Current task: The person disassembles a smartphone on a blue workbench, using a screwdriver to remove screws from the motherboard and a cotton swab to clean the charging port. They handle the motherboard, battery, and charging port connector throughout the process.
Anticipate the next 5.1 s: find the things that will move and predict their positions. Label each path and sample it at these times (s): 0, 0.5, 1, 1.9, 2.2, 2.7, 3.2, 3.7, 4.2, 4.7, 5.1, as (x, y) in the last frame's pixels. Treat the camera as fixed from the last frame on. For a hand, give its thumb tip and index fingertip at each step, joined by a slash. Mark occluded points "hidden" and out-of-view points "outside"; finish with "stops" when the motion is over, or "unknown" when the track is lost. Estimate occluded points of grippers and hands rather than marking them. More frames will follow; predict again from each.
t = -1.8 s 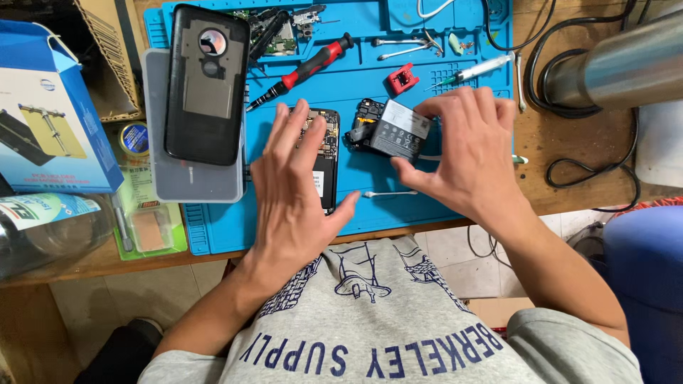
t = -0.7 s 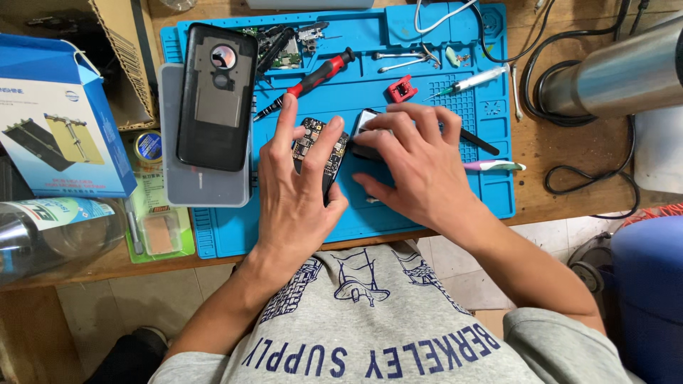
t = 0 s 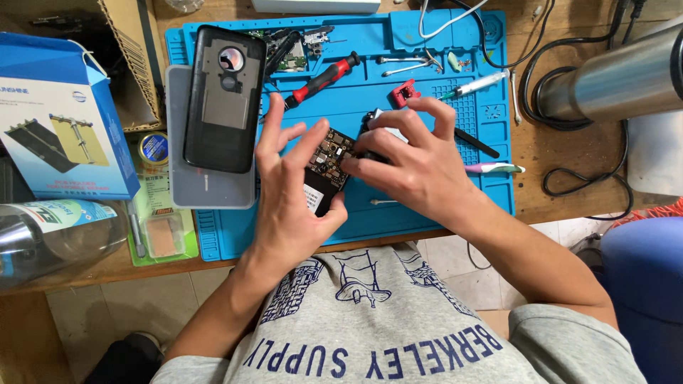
opened smartphone with exposed motherboard: (323, 171) (322, 171) (324, 171) (340, 194) (332, 200) (297, 182) (300, 180) (301, 178) (303, 177) (325, 176) (324, 186)
black plastic inner phone cover: (366, 151) (369, 149) (372, 147) hidden hidden (353, 138) (351, 150) (413, 112) (374, 148) stops
left hand: (333, 190)/(324, 128) (334, 190)/(317, 127) (340, 196)/(305, 134) (309, 209)/(304, 117) (287, 166)/(347, 136) (240, 158)/(291, 115) (249, 155)/(297, 120) (251, 154)/(299, 118) (253, 153)/(299, 118) (278, 139)/(329, 115) (280, 165)/(334, 137)
right hand: (347, 147)/(345, 164) (350, 154)/(343, 151) (373, 136)/(385, 130) (374, 173)/(380, 190) (359, 175)/(368, 194) (371, 148)/(387, 131) (361, 151)/(377, 144) (426, 126)/(436, 122) (375, 160)/(396, 155) (473, 154)/(480, 164) (444, 180)/(456, 174)

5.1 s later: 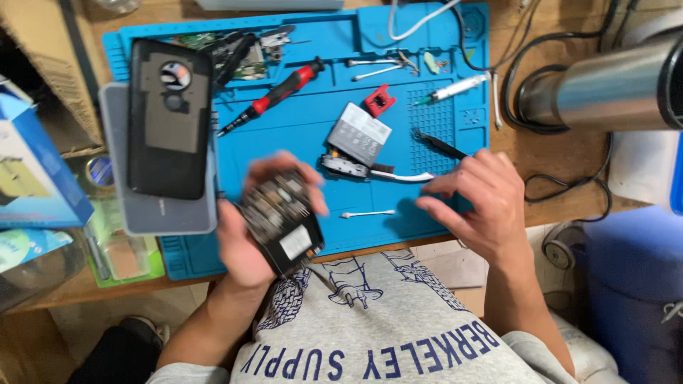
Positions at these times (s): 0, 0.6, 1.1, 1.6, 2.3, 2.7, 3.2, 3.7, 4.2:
opened smartphone with exposed motherboard: (280, 221) (256, 243) (249, 230) (242, 224) (241, 225) (253, 230) (259, 228) stops
red and black screwdriver: (275, 95) (275, 95) (266, 119) (410, 175) (389, 284) (379, 286) stops
left hand: (227, 205)/(290, 166) (211, 224)/(294, 180) (190, 196)/(260, 151) (162, 173)/(242, 134) (135, 173)/(245, 116) (142, 182)/(261, 118) (169, 198)/(275, 108) (167, 196)/(281, 111) (157, 206)/(269, 112)
right hand: (414, 200)/(427, 192) (308, 153)/(316, 126) (305, 107)/(305, 90) (411, 198)/(438, 163) (328, 308)/(345, 264) (319, 305)/(339, 269) stops

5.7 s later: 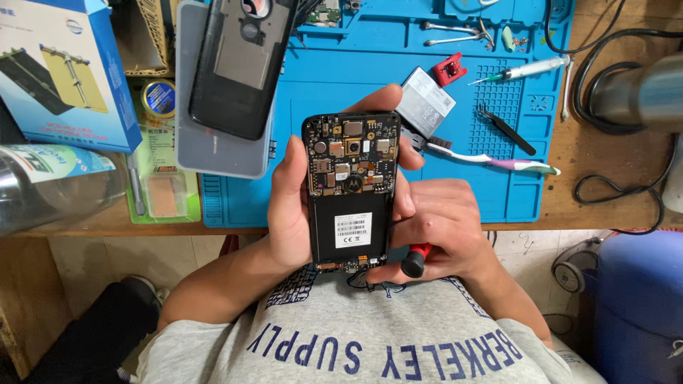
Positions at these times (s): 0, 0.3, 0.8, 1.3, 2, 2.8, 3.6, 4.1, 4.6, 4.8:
red and black screwdriver: (416, 257) (416, 255) (479, 215) (486, 196) (523, 189) (501, 209) (478, 200) (476, 198) (463, 204) (461, 205)
left hand: (295, 140)/(394, 95) (295, 136)/(389, 96) (296, 140)/(384, 103) (301, 144)/(386, 110) (316, 139)/(379, 113) (320, 148)/(381, 122) (321, 147)/(376, 118) (321, 146)/(375, 117) (330, 153)/(375, 121) (331, 151)/(376, 122)
right hand: (374, 278)/(393, 241) (374, 280)/(393, 241) (484, 234)/(441, 219) (493, 216)/(454, 179) (589, 214)/(620, 210) (541, 231)/(595, 224) (496, 213)/(540, 222) (498, 209)/(540, 218) (494, 248)/(495, 211) (492, 224)/(494, 206)

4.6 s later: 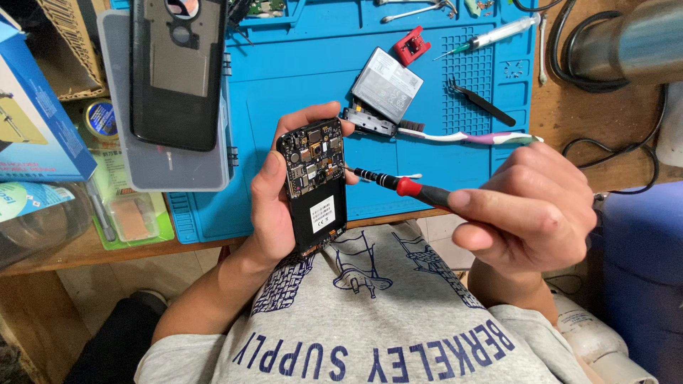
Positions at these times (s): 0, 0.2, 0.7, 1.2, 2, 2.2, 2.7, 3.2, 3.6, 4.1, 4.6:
red and black screwdriver: (427, 193) (424, 194) (428, 189) (435, 189) (438, 189) (441, 193) (443, 188) (447, 181) stops
right hand: (461, 237)/(462, 196) (457, 212)/(459, 191) (455, 205)/(462, 188) (426, 230)/(472, 184) (452, 202)/(459, 188) (439, 248)/(470, 189) (459, 194)/(471, 183) (447, 200)/(483, 171) (438, 221)/(491, 158) (453, 189)/(488, 171) (449, 209)/(478, 163)

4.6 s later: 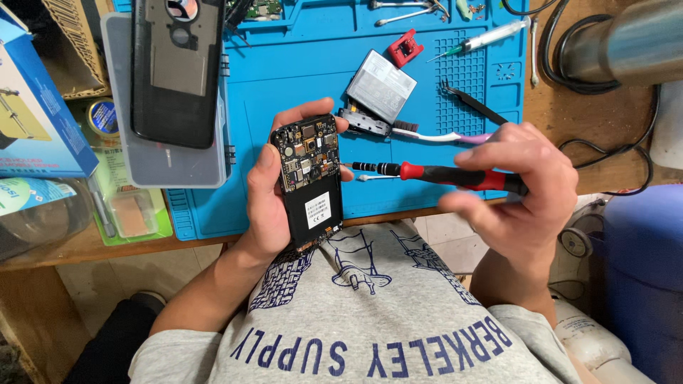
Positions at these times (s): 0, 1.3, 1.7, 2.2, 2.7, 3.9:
opened smartphone with exposed motherboard: (307, 182) (309, 182) (308, 182) (299, 162) (303, 157) (306, 145)
red and black screwdriver: (440, 175) (440, 174) (444, 174) (475, 170) (474, 166) (387, 212)
left hand: (272, 148)/(324, 107) (273, 148)/(325, 107) (272, 147)/(325, 108) (263, 144)/(297, 89) (318, 156)/(291, 84) (380, 222)/(403, 201)
right hand: (441, 205)/(470, 161) (458, 182)/(480, 162) (466, 184)/(488, 163) (522, 170)/(532, 152) (526, 155)/(522, 144) (427, 188)/(393, 179)

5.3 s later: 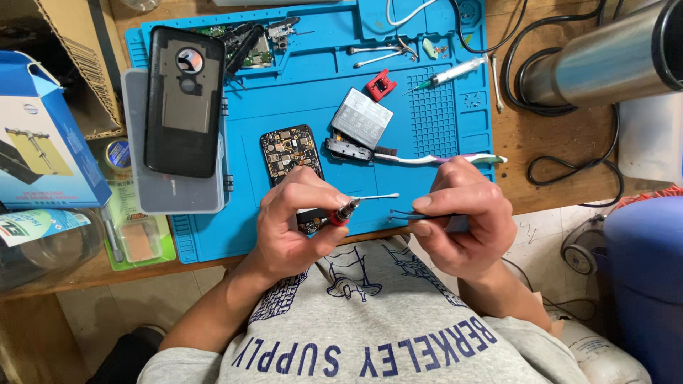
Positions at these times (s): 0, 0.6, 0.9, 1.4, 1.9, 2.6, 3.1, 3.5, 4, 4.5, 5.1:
red and black screwdriver: (339, 215) (334, 223) (335, 225) (335, 225) (325, 202) (311, 196) (323, 199) stops
black tweezers: (435, 218) (430, 219) (430, 220) (431, 221) (501, 160) (476, 163) (484, 150) (480, 150) stops
left hand: (350, 230)/(346, 203) (358, 233)/(355, 209) (360, 235)/(357, 211) (360, 236)/(357, 209) (332, 217)/(325, 193) (309, 205)/(313, 188) (321, 205)/(322, 188) (321, 205)/(318, 188) stops
right hand: (413, 220)/(417, 200) (411, 222)/(412, 203) (410, 225)/(411, 205) (410, 221)/(411, 207) (492, 157)/(501, 149) (453, 164)/(457, 153) (480, 149)/(485, 148) (470, 150)/(477, 147) (472, 149)/(477, 150) stops

